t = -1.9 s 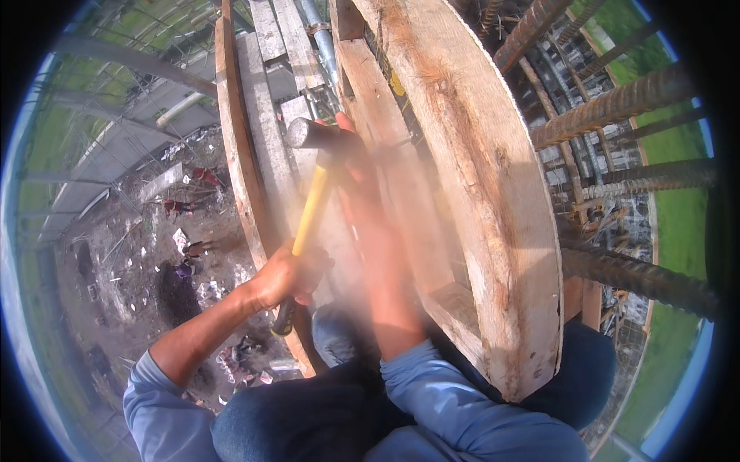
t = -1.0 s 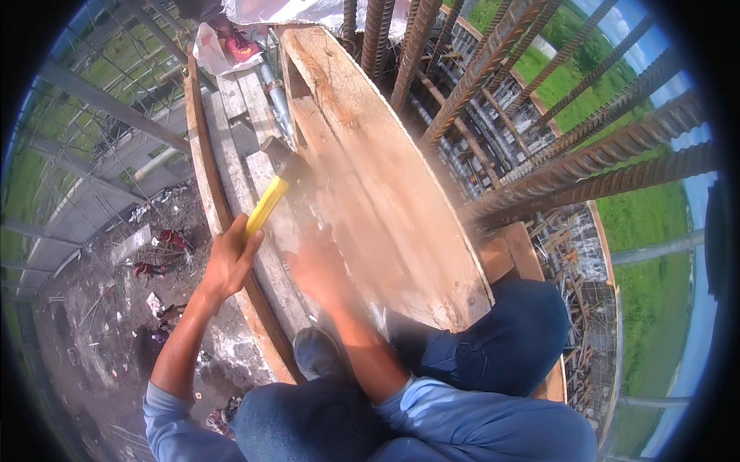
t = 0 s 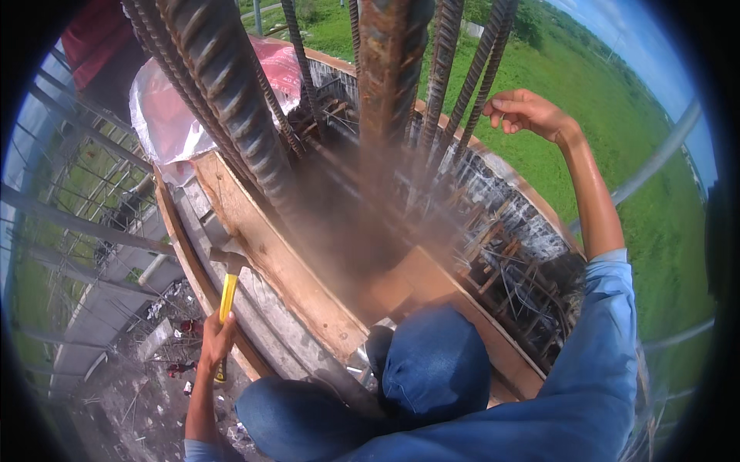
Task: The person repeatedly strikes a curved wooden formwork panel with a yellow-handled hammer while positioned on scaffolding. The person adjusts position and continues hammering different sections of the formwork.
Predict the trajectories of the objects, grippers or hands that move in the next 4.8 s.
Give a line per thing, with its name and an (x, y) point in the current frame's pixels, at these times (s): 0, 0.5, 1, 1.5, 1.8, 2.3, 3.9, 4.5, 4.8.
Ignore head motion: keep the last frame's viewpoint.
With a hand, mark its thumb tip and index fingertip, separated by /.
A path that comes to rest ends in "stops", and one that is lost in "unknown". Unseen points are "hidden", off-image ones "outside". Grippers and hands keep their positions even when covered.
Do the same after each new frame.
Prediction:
yellow-handled claw hammer: (227, 303) (217, 336) (222, 326) (225, 311) (228, 309) (228, 311) (244, 303) stops
left hand: (231, 312)/(234, 322) (223, 324)/(227, 332) (229, 322)/(232, 329) (229, 317)/(230, 329) (232, 316)/(234, 329) (232, 317)/(234, 329) (253, 313)/(250, 316) (254, 311)/(252, 308) (256, 310)/(251, 303)
right hand: (488, 103)/(478, 109) (426, 135)/(418, 102) (443, 125)/(441, 118) (339, 207)/(325, 205) (335, 215)/(327, 214) (330, 217)/(321, 216) (240, 412)/(218, 389) (211, 445)/(190, 419) (244, 357)/(230, 344)

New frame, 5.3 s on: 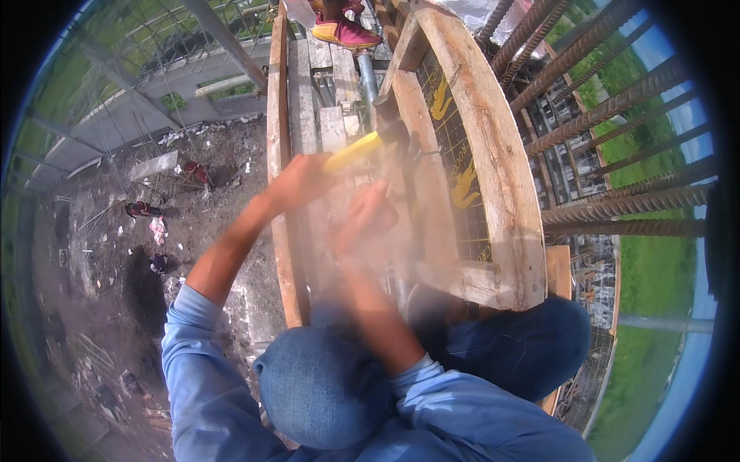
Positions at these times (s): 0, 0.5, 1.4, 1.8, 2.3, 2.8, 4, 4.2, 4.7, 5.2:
yellow-handled claw hammer: (339, 161) (335, 171) (340, 163) (338, 182) (338, 198) (326, 153) (353, 195) (347, 183) (334, 173) (345, 106)
left hand: (342, 176)/(330, 173) (333, 186)/(324, 183) (326, 177)/(319, 168) (335, 194)/(330, 190) (353, 227)/(339, 221) (317, 147)/(327, 142) (351, 212)/(341, 216) (336, 200)/(325, 205) (345, 175)/(331, 194) (335, 98)/(343, 94)
right hand: (370, 178)/(353, 214) (386, 181)/(371, 179) (374, 179)/(373, 177) (364, 168)/(361, 171) (377, 152)/(381, 132) (387, 144)/(373, 152) (411, 154)/(407, 142) (410, 156)/(408, 148) (401, 147)/(387, 139) (402, 154)/(384, 143)

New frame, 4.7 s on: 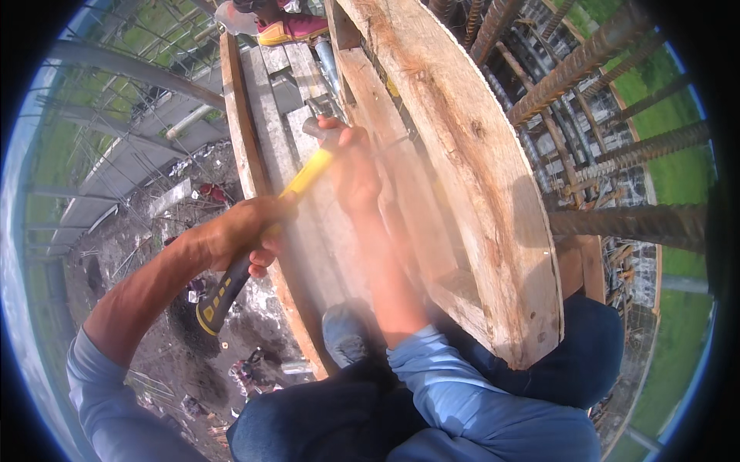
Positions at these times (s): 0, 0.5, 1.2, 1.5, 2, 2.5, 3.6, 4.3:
yellow-handled claw hammer: (287, 199) (275, 119) (306, 204) (315, 227) (310, 235) (306, 241) (317, 245) (319, 238)
left hand: (297, 200)/(293, 221) (258, 116)/(261, 110) (300, 210)/(288, 209) (308, 240)/(298, 228) (300, 260)/(262, 264) (300, 262)/(264, 270) (301, 272)/(263, 286) (293, 277)/(271, 288)
right hand: (360, 144)/(342, 138) (361, 152)/(344, 142) (316, 217)/(310, 197) (337, 183)/(327, 215) (333, 185)/(333, 224) (349, 181)/(334, 209) (326, 187)/(330, 220) (313, 202)/(322, 208)

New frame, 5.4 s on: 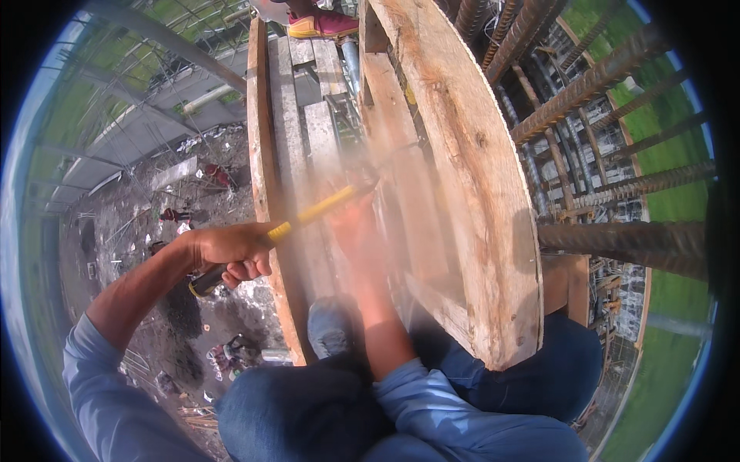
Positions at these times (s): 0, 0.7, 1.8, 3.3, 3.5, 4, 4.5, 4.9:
yellow-handled claw hammer: (289, 225) (275, 211) (303, 215) (307, 221) (309, 222) (315, 226) (314, 229) (309, 224)
left hand: (265, 269)/(281, 246) (241, 223)/(255, 194) (264, 228)/(261, 212) (268, 242)/(262, 236) (273, 245)/(265, 239) (272, 258)/(267, 249) (279, 255)/(265, 254) (293, 289)/(275, 289)
right hand: (366, 195)/(350, 173) (340, 172)/(326, 175) (336, 190)/(295, 175) (362, 199)/(340, 175) (340, 181)/(324, 203) (322, 193)/(325, 221) (323, 193)/(325, 223) (327, 229)/(307, 203)

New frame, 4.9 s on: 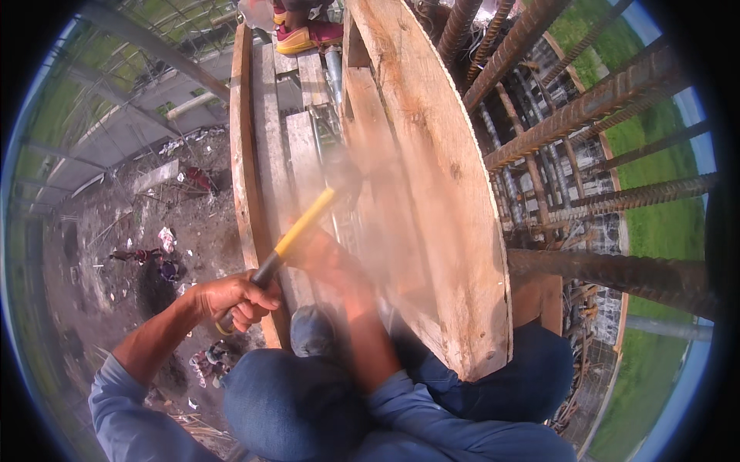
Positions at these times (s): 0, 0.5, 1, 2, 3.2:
yellow-handled claw hammer: (290, 238) (270, 215) (266, 200) (277, 240) (299, 221)
left hand: (276, 301)/(259, 301) (248, 255)/(239, 232) (254, 233)/(237, 228) (286, 245)/(299, 199) (286, 218)/(298, 230)
right hand: (308, 245)/(288, 218) (341, 188)/(323, 172) (348, 205)/(334, 195) (371, 196)/(353, 168) (273, 283)/(287, 291)

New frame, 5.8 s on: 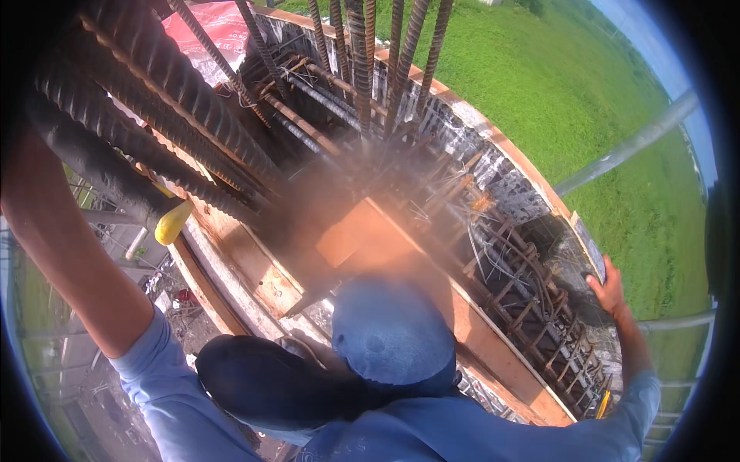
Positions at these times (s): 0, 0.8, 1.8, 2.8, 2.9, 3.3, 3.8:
right hand: (589, 275)/(597, 263) (580, 289)/(590, 274) (569, 281)/(578, 272) unknown

